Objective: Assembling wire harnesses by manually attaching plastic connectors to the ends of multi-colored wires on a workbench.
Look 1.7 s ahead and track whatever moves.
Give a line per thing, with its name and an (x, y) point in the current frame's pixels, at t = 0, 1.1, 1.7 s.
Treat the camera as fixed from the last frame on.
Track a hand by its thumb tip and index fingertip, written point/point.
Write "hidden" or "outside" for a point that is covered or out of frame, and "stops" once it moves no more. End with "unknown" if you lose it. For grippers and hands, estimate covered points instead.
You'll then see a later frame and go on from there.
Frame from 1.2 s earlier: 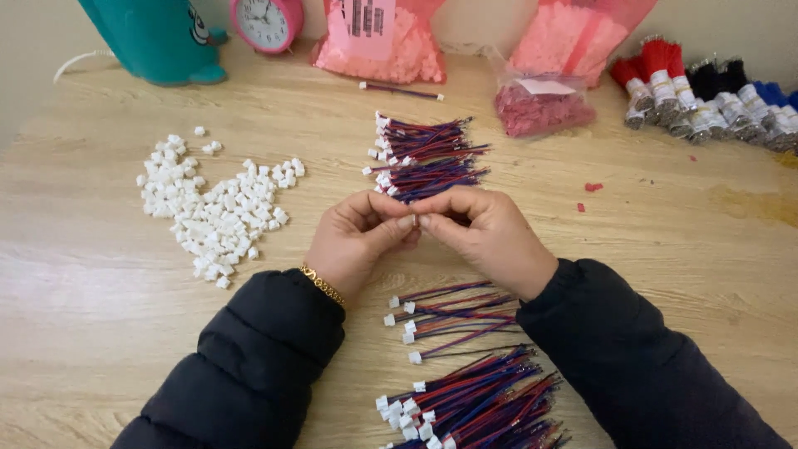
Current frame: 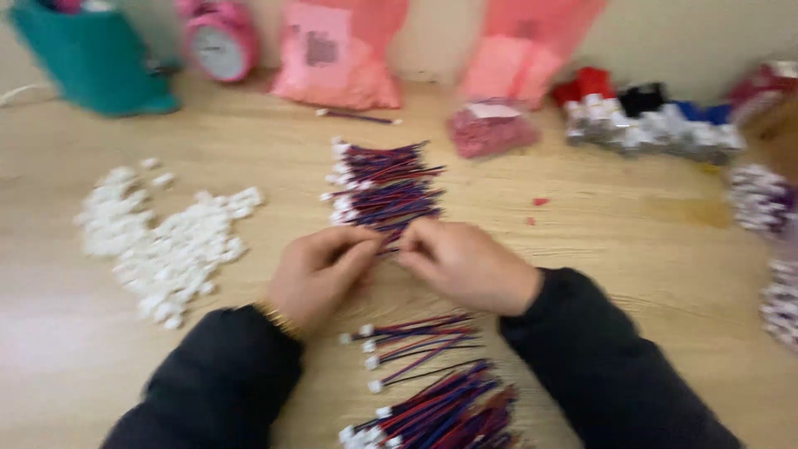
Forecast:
multi-colored wire harness with white connector: (390, 247) (411, 248) (381, 236)
right hand: (403, 259)/(404, 254) (477, 207)/(473, 203) (388, 245)/(380, 227)

